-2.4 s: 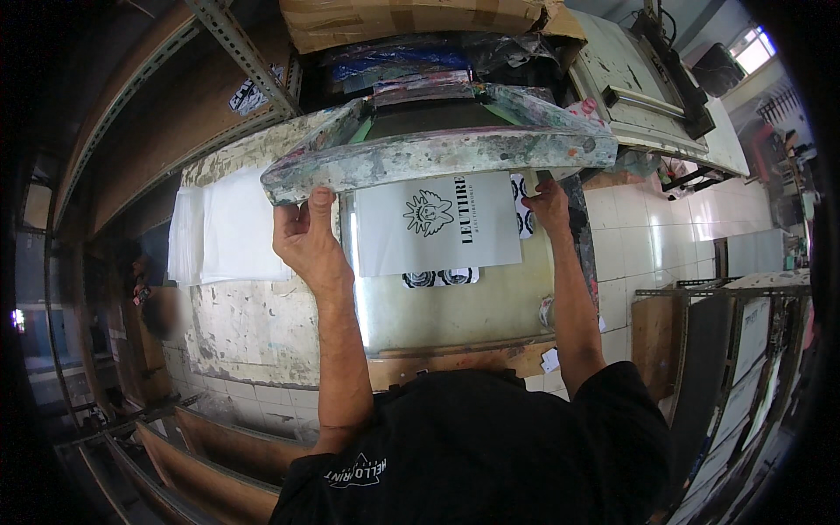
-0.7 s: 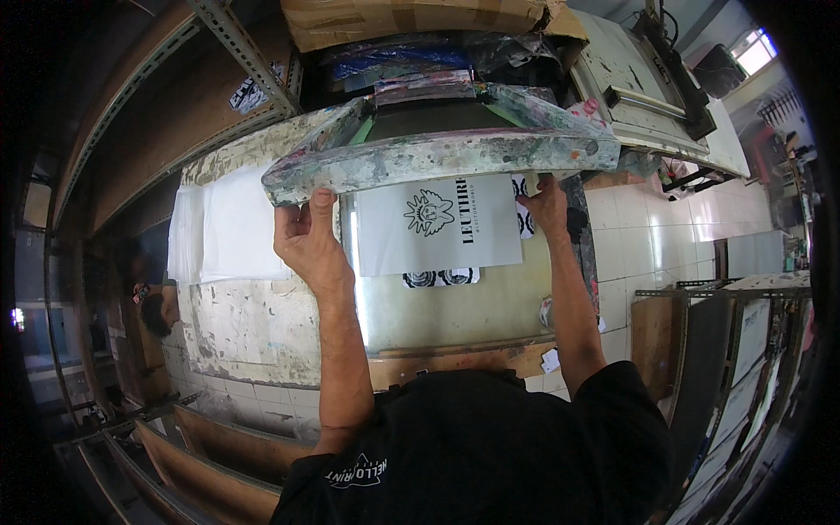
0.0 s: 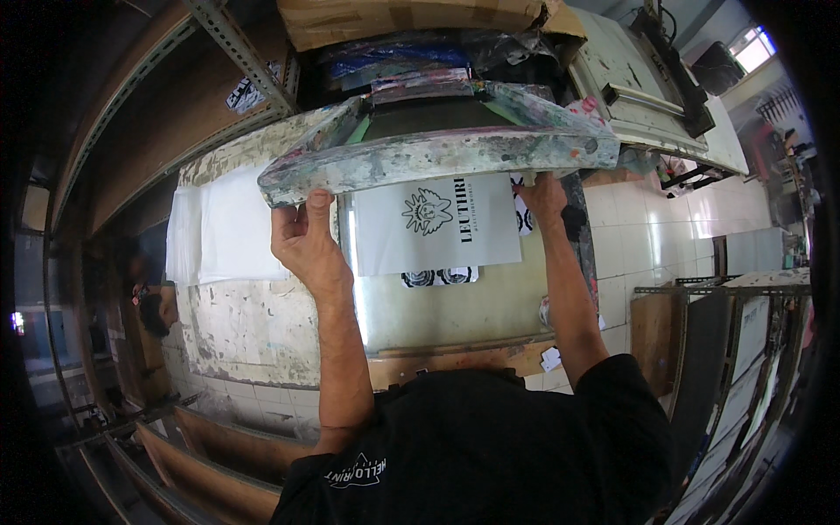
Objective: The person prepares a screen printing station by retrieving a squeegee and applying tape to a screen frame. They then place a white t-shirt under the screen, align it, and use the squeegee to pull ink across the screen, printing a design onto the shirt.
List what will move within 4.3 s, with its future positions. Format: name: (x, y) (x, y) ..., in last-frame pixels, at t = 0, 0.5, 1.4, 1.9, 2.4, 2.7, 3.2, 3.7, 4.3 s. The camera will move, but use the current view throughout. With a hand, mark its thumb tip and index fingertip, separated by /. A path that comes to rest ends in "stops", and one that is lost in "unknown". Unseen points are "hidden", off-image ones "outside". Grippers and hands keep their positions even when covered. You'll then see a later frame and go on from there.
right hand: (515, 189)/(542, 174) (518, 210)/(538, 185) (518, 217)/(537, 189) (519, 223)/(537, 199) (521, 227)/(538, 204) (523, 227)/(535, 204) (531, 239)/(532, 228) (540, 213)/(540, 209) (532, 234)/(534, 232)

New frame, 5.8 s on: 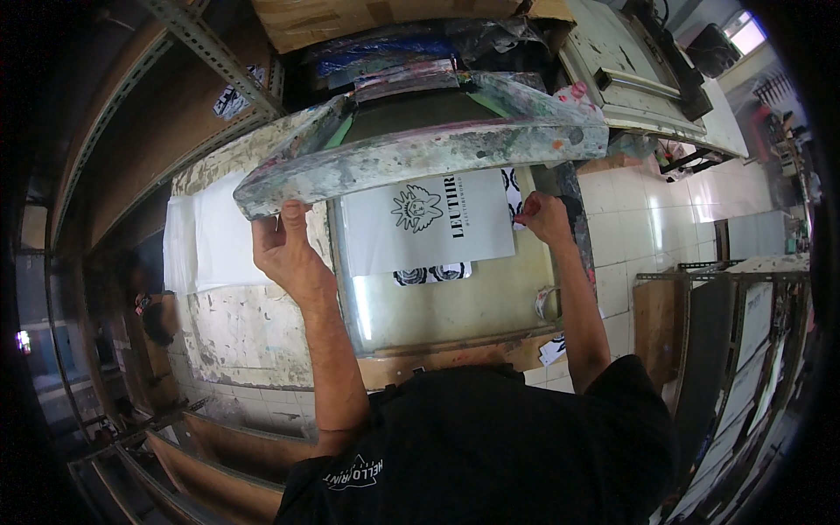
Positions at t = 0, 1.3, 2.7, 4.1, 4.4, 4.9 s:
paint-stained screen printing frame: (416, 129) (413, 128) (399, 130) (392, 135) (392, 137) (391, 128)
white sheet with black LEUTHRE logo: (428, 218) (428, 218) (432, 199) (267, 339) stops
left hand: (287, 198)/(286, 196) (288, 195)/(290, 193) (372, 251)/(347, 246) (258, 268)/(243, 264) (276, 251)/(260, 242) (180, 253)/(174, 251)
right hand: (517, 220)/(528, 212) (526, 201)/(531, 196) (507, 153)/(533, 90) (503, 157)/(536, 92) (501, 160)/(535, 93) (519, 165)/(552, 98)

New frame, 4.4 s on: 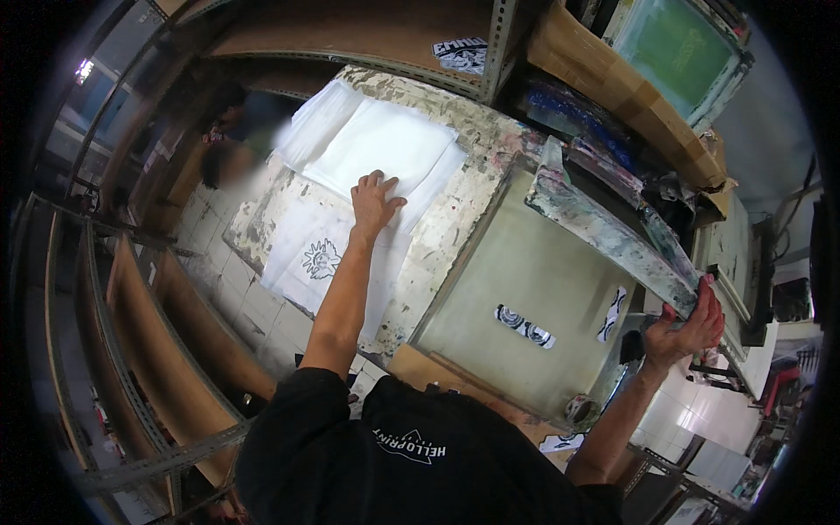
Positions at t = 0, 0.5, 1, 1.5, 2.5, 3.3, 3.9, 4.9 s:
paint-stained screen printing frame: (617, 226) (609, 213) (611, 216) (610, 212) (622, 210) (624, 212) hidden (622, 227)
blank white sheet: (374, 148) (373, 152) (366, 149) (313, 109) (421, 148) (537, 258) (550, 275) (551, 281)
left hand: (404, 203)/(397, 184) (314, 128)/(308, 122) (279, 112)/(279, 112) (238, 44)/(237, 40) (310, 99)/(319, 103) (529, 294)/(542, 267) (538, 317)/(552, 292) (545, 312)/(554, 277)
right hand: (672, 302)/(709, 277) (674, 310)/(710, 285) (676, 318)/(713, 294) (673, 314)/(710, 291) (682, 288)/(717, 264) (672, 280)/(713, 262) unknown

